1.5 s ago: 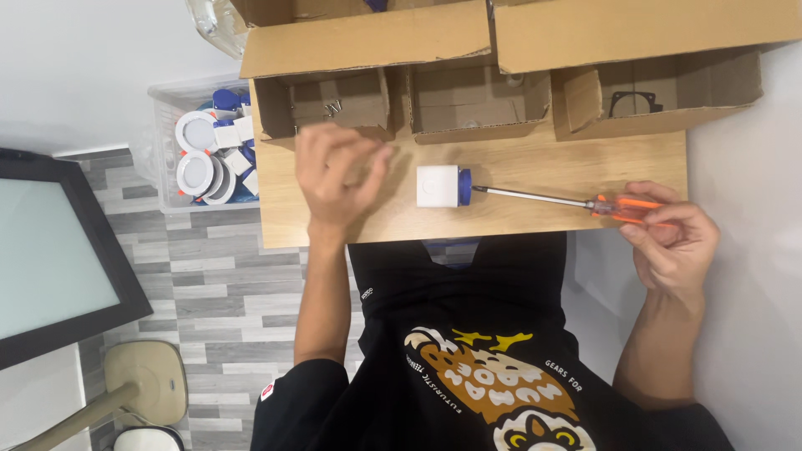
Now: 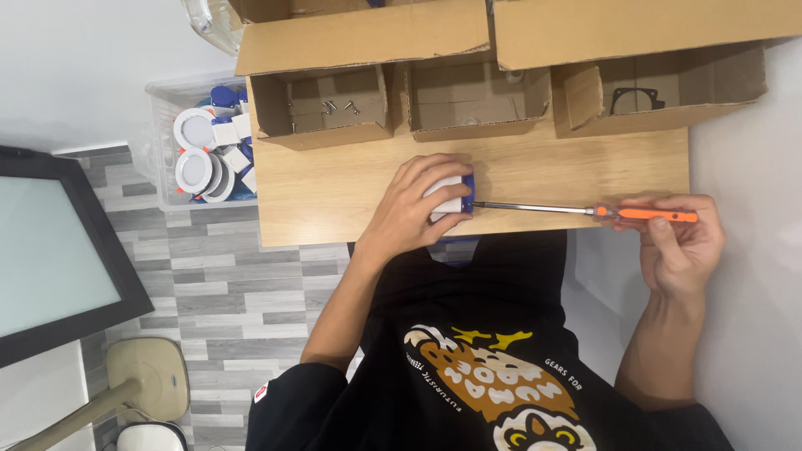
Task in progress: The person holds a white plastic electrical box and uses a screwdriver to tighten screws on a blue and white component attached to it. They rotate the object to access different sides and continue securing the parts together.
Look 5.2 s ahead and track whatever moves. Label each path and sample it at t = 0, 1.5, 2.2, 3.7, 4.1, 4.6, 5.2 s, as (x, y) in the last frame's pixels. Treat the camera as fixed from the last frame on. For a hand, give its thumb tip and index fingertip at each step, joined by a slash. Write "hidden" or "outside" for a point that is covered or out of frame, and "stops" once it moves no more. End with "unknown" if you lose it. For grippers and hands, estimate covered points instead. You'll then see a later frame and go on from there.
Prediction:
orange-handled screwdriver: (591, 212) (582, 215) (576, 214) stops
left hand: (473, 214)/(467, 192) (472, 211)/(473, 193) (469, 213)/(470, 201) (469, 219)/(468, 205) (463, 220)/(468, 208) (459, 217)/(466, 205) (457, 214)/(461, 201)
right hand: (656, 216)/(659, 206) (640, 231)/(632, 213) (622, 232)/(625, 220) (615, 234)/(635, 220) (621, 206)/(624, 212) (606, 225)/(628, 198) (614, 217)/(630, 208)

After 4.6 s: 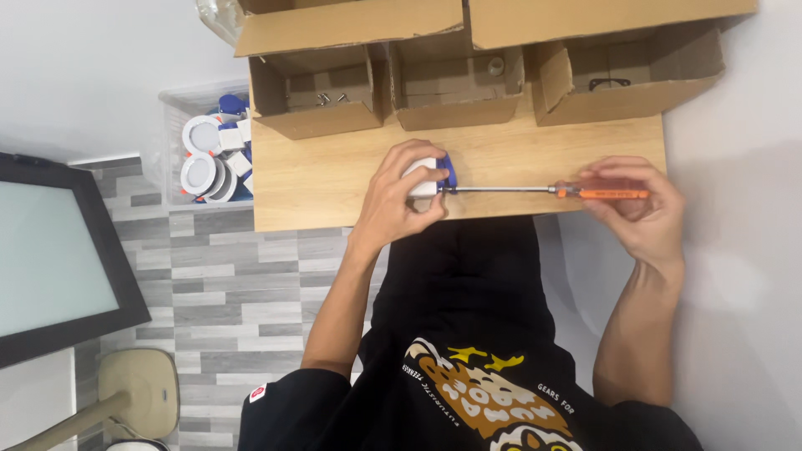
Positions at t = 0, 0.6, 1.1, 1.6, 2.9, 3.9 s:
orange-handled screwdriver: (553, 189) (556, 196) (558, 199) (557, 193) (578, 150) (511, 151)
left hand: (440, 194)/(445, 179) (437, 190)/(441, 176) (433, 192)/(439, 177) (434, 190)/(439, 178) (385, 128)/(381, 116) (456, 205)/(457, 156)
right hand: (584, 204)/(603, 175) (593, 199)/(607, 189) (604, 184)/(599, 193) (591, 206)/(607, 191) (617, 158)/(627, 154) (534, 164)/(543, 148)

